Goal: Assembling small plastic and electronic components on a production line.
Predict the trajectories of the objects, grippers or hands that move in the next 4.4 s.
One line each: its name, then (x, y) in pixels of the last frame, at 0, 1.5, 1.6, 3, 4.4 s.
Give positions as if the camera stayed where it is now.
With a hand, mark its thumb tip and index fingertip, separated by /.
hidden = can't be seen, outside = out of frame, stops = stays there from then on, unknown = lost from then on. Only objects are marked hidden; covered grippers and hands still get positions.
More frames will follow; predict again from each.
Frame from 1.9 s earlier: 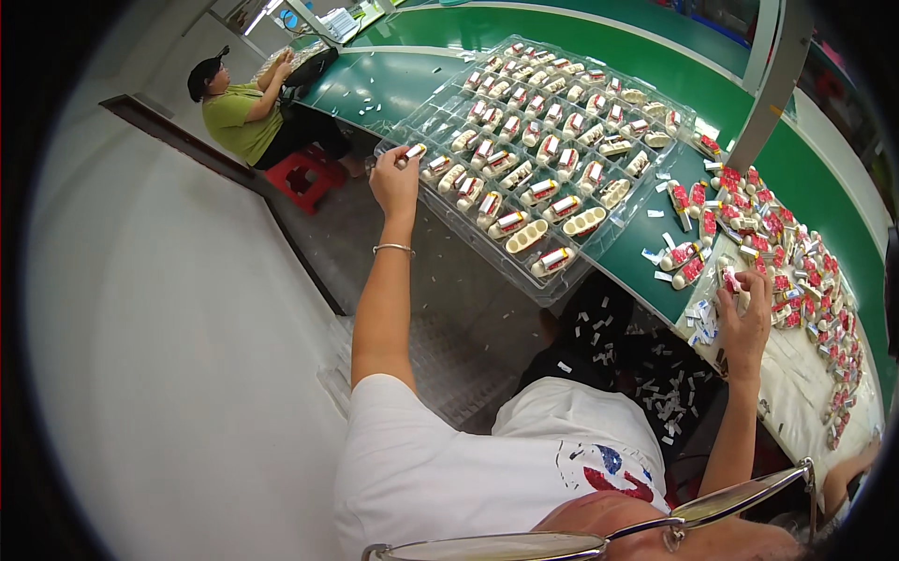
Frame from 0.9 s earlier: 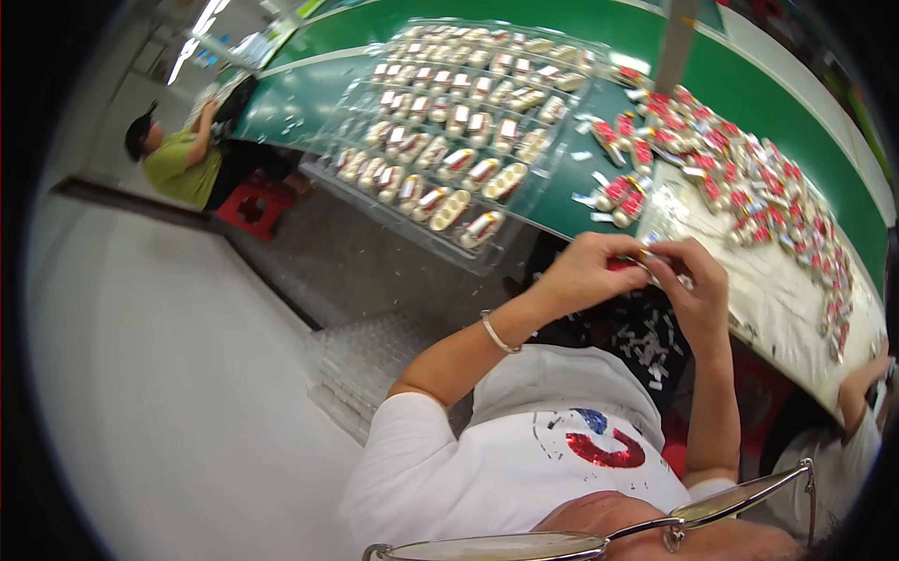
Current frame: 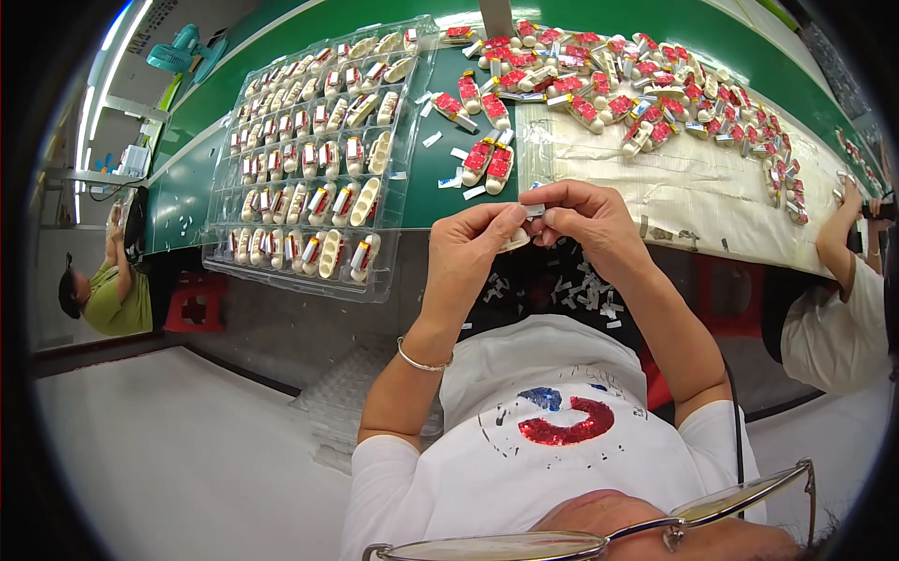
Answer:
cream plastic piece with red circuit board and battery: (515, 233) (537, 245) (533, 243) (520, 221) (493, 229)
left hand: (518, 211)/(527, 211) (500, 209)/(520, 223) (498, 208)/(519, 219) (527, 232)/(525, 198) (494, 239)/(492, 210)
right hand: (551, 213)/(525, 199) (569, 235)/(560, 227) (568, 234)/(559, 224) (557, 225)/(537, 198) (515, 215)/(500, 199)

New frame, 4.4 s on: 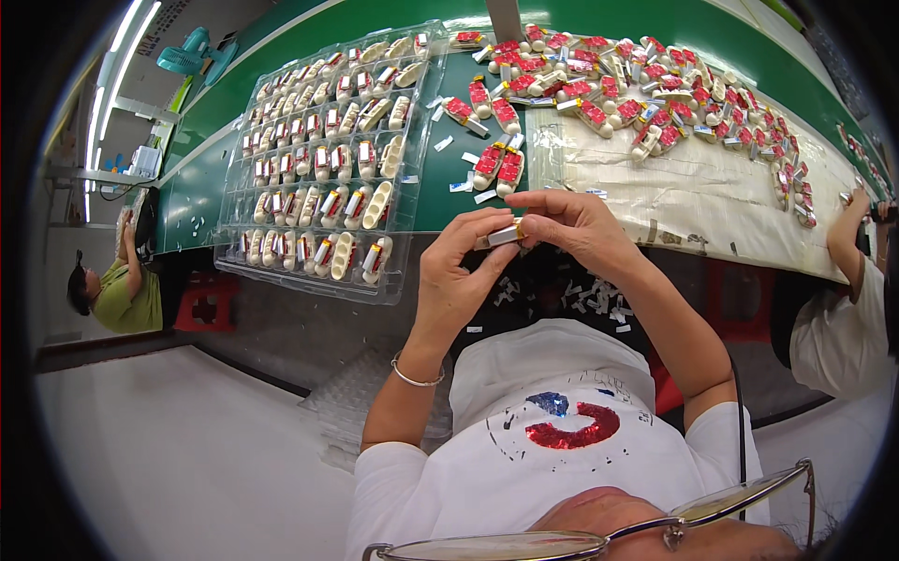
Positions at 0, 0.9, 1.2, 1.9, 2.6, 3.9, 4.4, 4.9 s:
cream plastic piece with red circuit board and battery: (503, 236) (256, 201) (255, 202) stops
cream plastic piece with red circuit board and battery: (510, 170) (585, 175) (532, 177) (540, 221) (526, 236) (546, 245) (541, 220) (531, 229)
left hand: (504, 245)/(503, 216) (261, 196)/(253, 199) (267, 190)/(258, 182) (536, 221)/(537, 210) (523, 211)/(529, 211) (539, 214)/(541, 211) (549, 239)/(537, 200) (543, 241)/(532, 208)
right hand: (525, 221)/(510, 205) (590, 162)/(579, 154) (555, 172)/(539, 151) (562, 215)/(544, 199) (559, 218)/(538, 206) (562, 223)/(554, 203) (574, 211)/(565, 191) (560, 235)/(544, 209)

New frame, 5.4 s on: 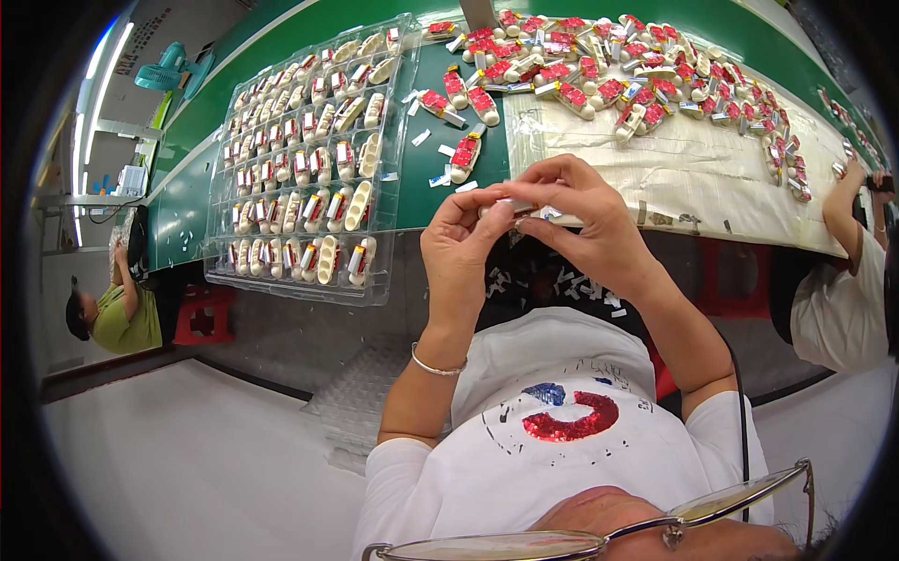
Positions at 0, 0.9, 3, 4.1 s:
cream plastic piece with red circuit board and battery: (523, 209) (433, 221) (226, 217) (226, 217)
cream plastic piece with red circuit board and battery: (465, 156) (465, 156) (516, 232) (504, 228)
left hand: (506, 208)/(503, 190) (448, 234)/(440, 205) (515, 204)/(524, 204) (515, 199)/(520, 204)
right hand: (531, 222)/(515, 193) (488, 178)/(473, 156) (555, 204)/(525, 186) (558, 204)/(545, 198)

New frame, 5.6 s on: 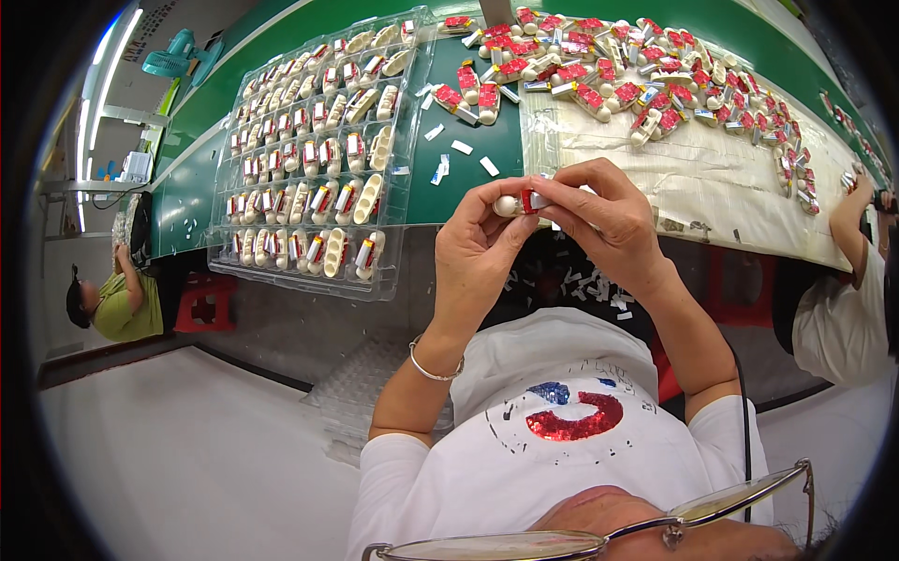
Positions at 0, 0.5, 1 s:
left hand: (534, 217)/(523, 181) (538, 223)/(529, 191) (506, 192)/(513, 181)

